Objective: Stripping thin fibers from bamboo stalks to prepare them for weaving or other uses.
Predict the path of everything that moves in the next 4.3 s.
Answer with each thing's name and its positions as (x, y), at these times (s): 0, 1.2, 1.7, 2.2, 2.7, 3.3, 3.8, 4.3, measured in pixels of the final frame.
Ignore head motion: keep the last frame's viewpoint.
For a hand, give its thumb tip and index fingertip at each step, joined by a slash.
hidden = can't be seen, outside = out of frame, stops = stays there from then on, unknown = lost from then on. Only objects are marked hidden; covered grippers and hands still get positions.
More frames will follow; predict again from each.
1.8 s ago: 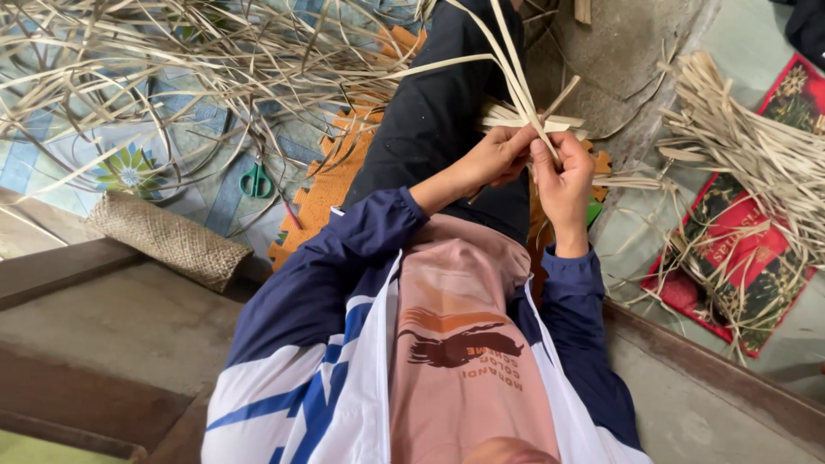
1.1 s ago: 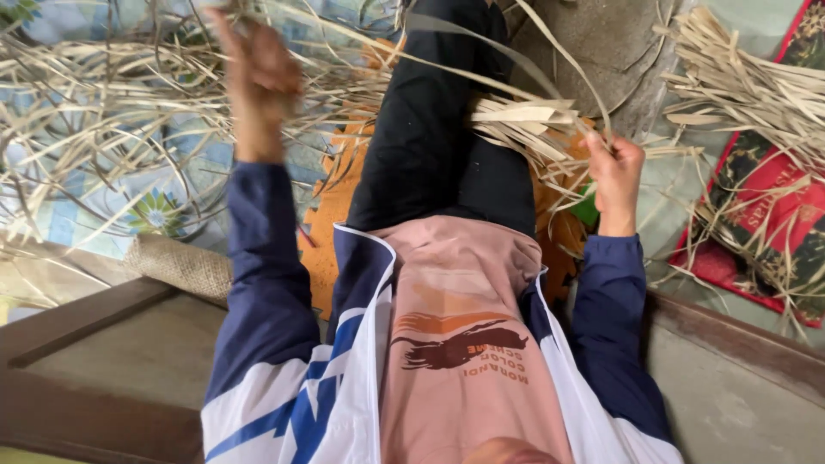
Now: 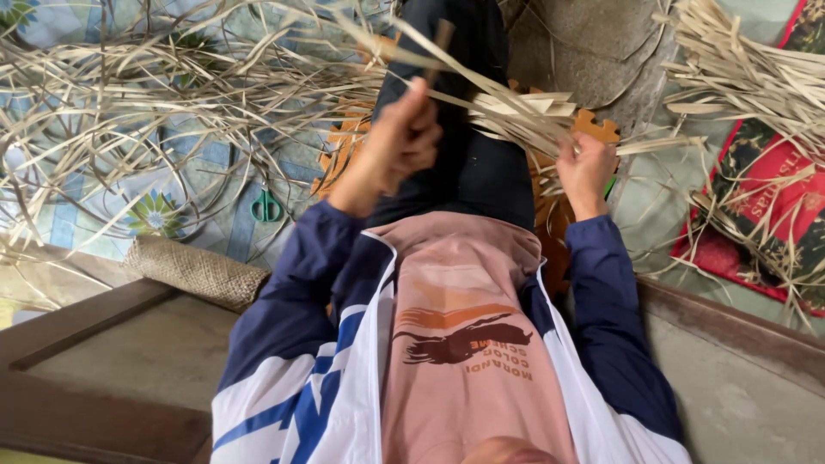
flat bamboo scraper stick: (429, 71) (490, 134) (408, 60) (456, 76) (494, 115) (318, 71) (425, 150) (505, 121)
small bunch of long thin fiber strips: (496, 97) (464, 146) (501, 101) (419, 74) (447, 97) (485, 64) (549, 60) (491, 91)
left hand: (412, 78)/(409, 125) (480, 135)/(468, 185) (393, 68)/(394, 122) (446, 92)/(443, 132) (490, 144)/(463, 147) (329, 93)/(304, 93) (415, 159)/(413, 171) (496, 126)/(485, 161)
right hand: (566, 143)/(566, 138) (551, 156)/(553, 185) (646, 135)/(638, 146) (641, 156)/(682, 136) (478, 152)/(461, 169) (585, 143)/(571, 163) (560, 116)/(536, 135) (517, 134)/(515, 149)

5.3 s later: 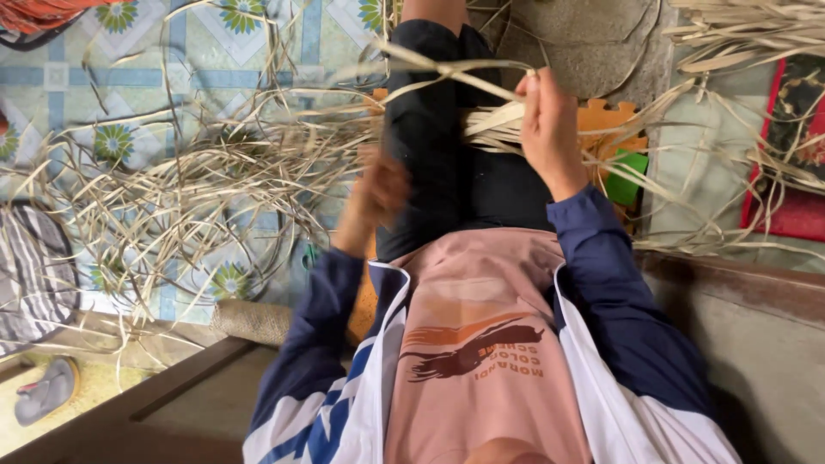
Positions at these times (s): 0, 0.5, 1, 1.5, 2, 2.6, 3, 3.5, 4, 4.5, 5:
flat bamboo scraper stick: (477, 149) (474, 158) (457, 157) (457, 164) (273, 151) (470, 186) (471, 173) (445, 170) (166, 110) (472, 203) (485, 163)
small bunch of long thin fiber strips: (464, 75) (462, 95) (436, 150) (437, 160) (429, 169) (447, 118) (444, 153) (452, 169) (430, 138) (463, 99) (422, 174)
left hand: (369, 158)/(375, 172) (465, 167)/(469, 200) (452, 159)/(458, 189) (448, 167)/(450, 201) (261, 165)/(288, 184) (460, 196)/(455, 223) (470, 182)/(463, 208) (437, 176)/(427, 214) (159, 132)/(164, 113) (461, 212)/(450, 231) (485, 174)/(485, 195)
right hand: (530, 84)/(524, 93) (505, 115)/(503, 139) (468, 153)/(479, 174) (472, 173)/(470, 178) (564, 168)/(556, 178) (511, 151)/(504, 168) (484, 177)/(491, 191) (504, 179)/(523, 205) (621, 147)/(619, 167) (550, 125)/(534, 143) (483, 171)/(482, 199)

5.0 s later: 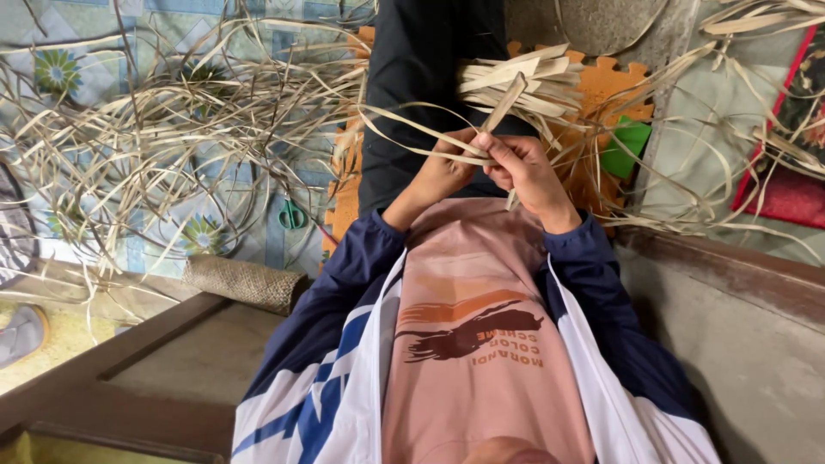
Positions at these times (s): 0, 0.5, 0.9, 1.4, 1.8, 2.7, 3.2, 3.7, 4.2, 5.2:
flat bamboo scraper stick: (490, 125) (425, 115) outside (472, 66) (505, 85) (413, 99) (503, 76) (435, 76) (410, 98) (345, 199)
small bunch of long thin fiber strips: (419, 133) (488, 133) (493, 40) (535, 32) (482, 59) (548, 15) (466, 58) (522, 48) (508, 183) (561, 58)
left hand: (489, 138)/(486, 161) (410, 132)/(405, 169) (19, 30)/(38, 8) (451, 93)/(447, 106) (500, 96)/(484, 126) (387, 113)/(401, 128) (498, 94)/(492, 138) (421, 98)/(424, 144) (402, 124)/(403, 151) (311, 164)/(323, 183)
right hand: (487, 134)/(483, 166) (600, 77)/(588, 104) (717, 42)/(715, 71) (578, 30)/(570, 64) (506, 98)/(519, 135) (587, 55)/(577, 58) (508, 101)/(506, 114) (627, 22)/(626, 32) (690, 42)/outside (678, 9)/(674, 14)

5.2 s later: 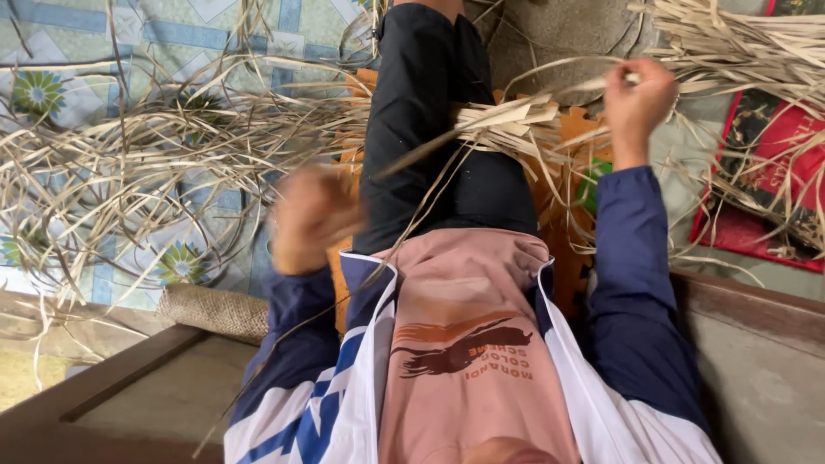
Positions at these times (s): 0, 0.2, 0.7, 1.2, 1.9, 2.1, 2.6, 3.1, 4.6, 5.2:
flat bamboo scraper stick: (338, 222) (392, 186) (518, 102) (508, 112) (358, 178) (484, 135) (497, 109) (426, 170) (487, 166) (496, 101)
small bunch of long thin fiber strips: (528, 103) (618, 50) (489, 78) (494, 109) (570, 81) (527, 32) (521, 103) (546, 105) (542, 36) (502, 111)
left hand: (308, 188)/(316, 206) (247, 206)/(247, 205) (509, 123)/(502, 148) (504, 131)/(492, 169) (359, 210)/(353, 216) (480, 154)/(462, 185) (488, 125)/(473, 170) (405, 196)/(379, 229) (469, 182)/(454, 211) (498, 117)/(495, 155)
right hand: (619, 69)/(617, 72) (637, 79)/(638, 80) (529, 121)/(522, 127) (519, 120)/(515, 124) (614, 79)/(610, 80) (563, 88)/(554, 90) (544, 115)/(539, 115) (613, 85)/(611, 84) (613, 81)/(612, 87) (521, 143)/(516, 149)

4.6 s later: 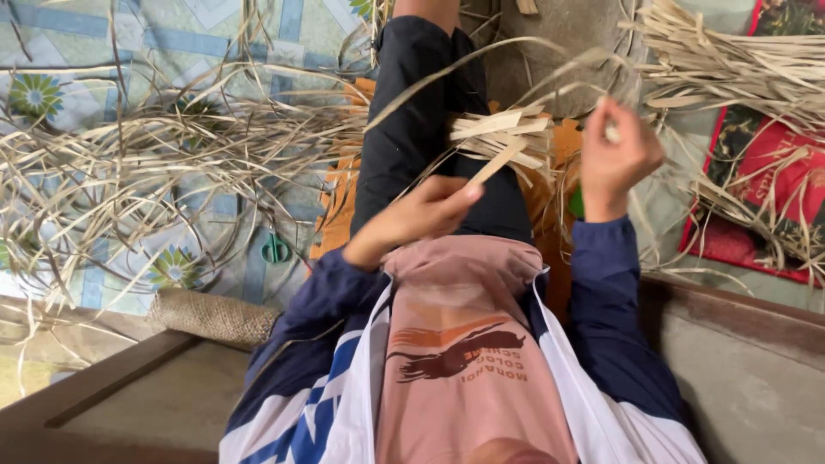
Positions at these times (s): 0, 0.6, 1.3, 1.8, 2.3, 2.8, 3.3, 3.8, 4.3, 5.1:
flat bamboo scraper stick: (486, 173) (496, 110) (511, 155) (373, 160) (523, 152) (138, 238) (449, 156) (485, 189) (332, 36) (419, 97)
small bunch of long thin fiber strips: (541, 52) (501, 121) (522, 119) (582, 116) (509, 136) (574, 134) (622, 136) hidden hidden hidden
long thin fiber strip: hidden hidden hidden hidden hidden hidden hidden (504, 93) (460, 83) (444, 110)
left hand: (467, 187)/(451, 216) (498, 126)/(492, 163) (497, 170)/(479, 206) (366, 206)/(371, 217) (511, 166)/(489, 196) (208, 251)/(238, 255) (442, 176)/(430, 177) (467, 200)/(475, 192) (359, 66)/(324, 49) (422, 120)/(424, 134)
right hand: (607, 99)/(605, 105) (518, 153)/(512, 158) (566, 123)/(564, 133) (626, 110)/(614, 118) (532, 160)/(536, 189) (615, 139)/(613, 147) (652, 155)/(670, 149) (565, 104)/(517, 110) (535, 126)/(532, 127) (500, 148)/(492, 151)

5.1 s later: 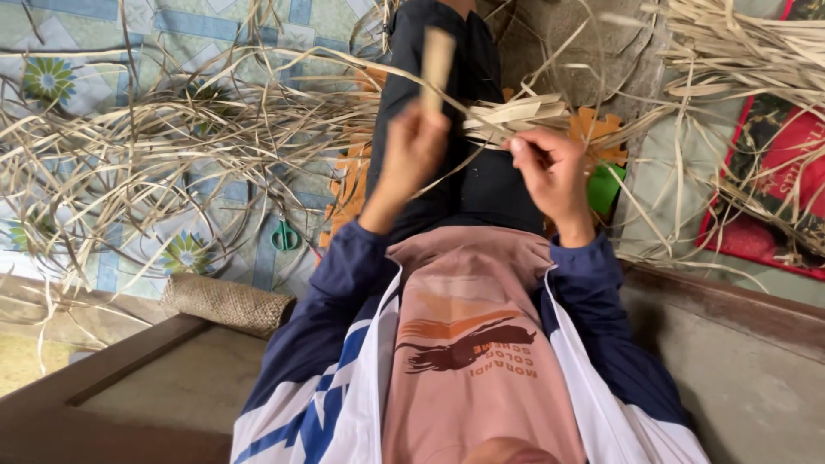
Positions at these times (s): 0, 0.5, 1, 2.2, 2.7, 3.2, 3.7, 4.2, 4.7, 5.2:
flat bamboo scraper stick: (432, 93) (491, 139) (302, 180) (523, 131) (472, 161) (171, 158) (478, 138) (493, 115) (409, 143) (428, 130)
long thin fiber strip: (458, 106) (463, 149) (470, 166) (469, 128) (489, 168) (475, 148) (485, 89) (467, 117) (488, 141) (477, 165)
left hand: (435, 116)/(437, 131) (483, 151)/(474, 194) (288, 187)/(281, 232) (522, 145)/(510, 173) (461, 183)/(455, 211) (180, 163)/(183, 182) (472, 152)/(457, 177) (483, 129)/(472, 169) (396, 152)/(396, 196) (416, 142)/(412, 181)
right hand: (515, 144)/(507, 147) (548, 134)/(546, 140) (627, 126)/(627, 128) (524, 153)/(519, 160) (598, 104)/(592, 104) (665, 117)/(668, 121) (532, 120)/(524, 122) (558, 116)/(561, 122) (616, 117)/(617, 123) (626, 119)/(637, 99)

